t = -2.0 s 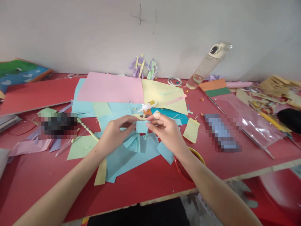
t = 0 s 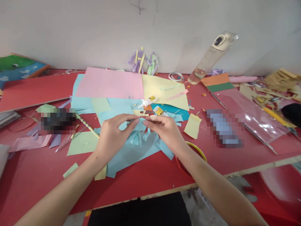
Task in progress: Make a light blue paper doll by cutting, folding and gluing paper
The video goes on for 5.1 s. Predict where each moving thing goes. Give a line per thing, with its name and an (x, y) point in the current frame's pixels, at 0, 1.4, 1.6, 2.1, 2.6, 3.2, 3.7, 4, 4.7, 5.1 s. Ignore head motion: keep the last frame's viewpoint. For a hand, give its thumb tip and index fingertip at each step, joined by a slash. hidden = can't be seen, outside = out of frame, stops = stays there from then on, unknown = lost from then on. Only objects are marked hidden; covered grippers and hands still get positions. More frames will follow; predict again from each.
small light blue paper piece: (141, 125) (139, 128) (139, 130) (138, 131) (138, 129) (138, 125) (140, 123) (140, 124) stops
light blue pleated paper doll: (136, 136) (136, 136) (136, 136) (136, 136) (131, 144) (133, 139) (136, 138) (135, 140) (130, 143) (131, 141)
left hand: (137, 120)/(140, 120) (137, 122)/(139, 122) (137, 122)/(139, 123) (137, 124)/(139, 127) (137, 121)/(138, 126) (135, 117)/(137, 121) (134, 117)/(137, 120) (136, 117)/(141, 122) (142, 121)/(142, 129) (141, 118)/(141, 127)
right hand: (143, 122)/(141, 120) (142, 124)/(143, 130) (141, 126)/(141, 132) (140, 127)/(142, 133) (145, 124)/(142, 133) (141, 135)/(136, 124) (143, 129)/(138, 126) (144, 129)/(140, 131) (141, 134)/(149, 134) (143, 130)/(142, 122)

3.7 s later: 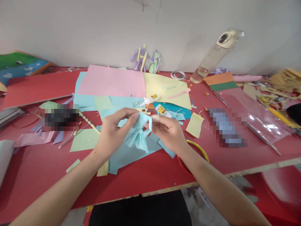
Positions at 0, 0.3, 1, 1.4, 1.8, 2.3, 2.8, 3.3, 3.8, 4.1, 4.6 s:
small light blue paper piece: (142, 121) (142, 122) (143, 125) (143, 123) (142, 123) (142, 123) (144, 125) (144, 125) (143, 125) (144, 126) (144, 127)
light blue pleated paper doll: (139, 135) (137, 137) (133, 140) (134, 138) (134, 138) (136, 135) (141, 133) (141, 134) (140, 135) (140, 137) (139, 140)
left hand: (136, 114)/(140, 118) (139, 115)/(143, 120) (144, 119)/(145, 127) (144, 116)/(144, 124) (142, 116)/(144, 123) (139, 118)/(142, 119) (142, 122)/(144, 122) (141, 121)/(143, 120) (140, 121)/(144, 121) (139, 123)/(143, 122) (136, 123)/(143, 124)
right hand: (145, 126)/(140, 124) (146, 126)/(142, 129) (143, 131)/(151, 131) (146, 128)/(145, 119) (145, 129)/(145, 121) (157, 123)/(147, 122) (149, 122)/(148, 121) (148, 121)/(149, 121) (147, 121)/(147, 120) (147, 121)/(145, 122) (146, 120)/(146, 125)

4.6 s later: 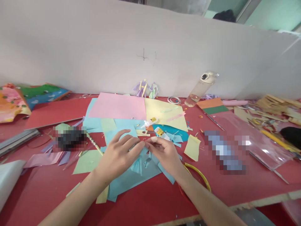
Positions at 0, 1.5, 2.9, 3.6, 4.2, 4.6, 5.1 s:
left hand: (137, 145)/(143, 146) (142, 146)/(143, 147) (142, 146)/(143, 147) (144, 145)/(144, 147) (142, 145)/(143, 147) stops

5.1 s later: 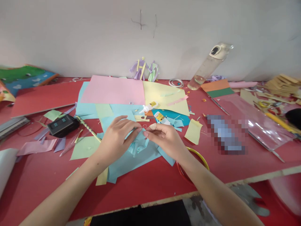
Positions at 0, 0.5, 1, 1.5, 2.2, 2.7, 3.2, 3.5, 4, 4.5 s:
small light blue paper piece: (141, 135) (148, 132) (142, 128) (137, 124) (132, 118) (139, 125) (140, 125) stops
light blue pleated paper doll: (139, 144) (138, 120) (141, 116) (137, 113) (133, 107) (140, 111) stops
white glue bottle with yellow label: (151, 105) (151, 105) (151, 105) (151, 105) (154, 101) (168, 111) (164, 118) (161, 122) (160, 125) (159, 126)
left hand: (140, 129)/(142, 130) (136, 133)/(146, 132) (141, 127)/(141, 127) (132, 123)/(134, 122) (129, 116)/(130, 117) (134, 123)/(137, 122) (136, 123)/(139, 123) (137, 125)/(140, 124) (137, 126)/(141, 125) (137, 127)/(141, 126)
right hand: (144, 133)/(145, 135) (152, 134)/(150, 136) (149, 132)/(144, 134) (161, 115)/(155, 110) (154, 104)/(153, 100) (163, 112)/(165, 113) (158, 123)/(161, 116) (154, 127)/(157, 118) (154, 128)/(157, 120) (152, 129)/(156, 119)

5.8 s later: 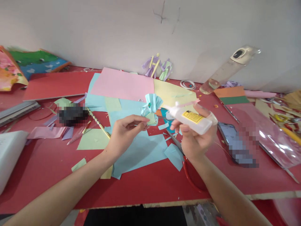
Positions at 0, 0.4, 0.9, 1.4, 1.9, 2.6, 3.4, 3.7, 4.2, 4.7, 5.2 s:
light blue pleated paper doll: (151, 109) (152, 108) (152, 109) (152, 109) (152, 109) (153, 109) (158, 110) (156, 111) (155, 111) (157, 111) (154, 112)
white glue bottle with yellow label: hidden (174, 120) (170, 121) (169, 119) (167, 119) (178, 109) (177, 109) (176, 111) stops
left hand: (146, 122)/(149, 122) (147, 122)/(149, 121) (147, 122)/(150, 121) (147, 123)/(151, 122) (147, 124)/(151, 124) (147, 125)/(153, 124) (148, 129)/(158, 129) (147, 128)/(156, 131) (147, 128)/(156, 131) (144, 127)/(153, 121) (149, 128)/(153, 121)

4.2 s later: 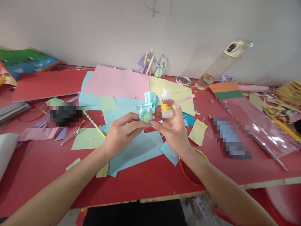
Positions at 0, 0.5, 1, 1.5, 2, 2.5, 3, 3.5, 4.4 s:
light blue pleated paper doll: (149, 107) (150, 107) (148, 109) (149, 109) (146, 110) (148, 108) (145, 112) (144, 114) (141, 111)
white glue bottle with yellow label: (167, 107) (169, 106) (167, 106) (168, 105) (165, 107) (166, 106) (163, 109) (173, 107) (172, 126)
left hand: (142, 125)/(150, 127) (138, 124)/(147, 118) (144, 125)/(147, 117) (143, 124)/(148, 116) (145, 126)/(146, 118) (143, 125)/(147, 116) (141, 127)/(147, 124) (140, 127)/(146, 126) (142, 125)/(146, 123)
right hand: (152, 122)/(163, 103) (153, 121)/(165, 102) (152, 123)/(163, 102) (151, 122)/(163, 103) (150, 124)/(158, 106) (151, 123)/(161, 103) (152, 126)/(160, 102) (164, 113)/(169, 100) (163, 127)/(163, 120)

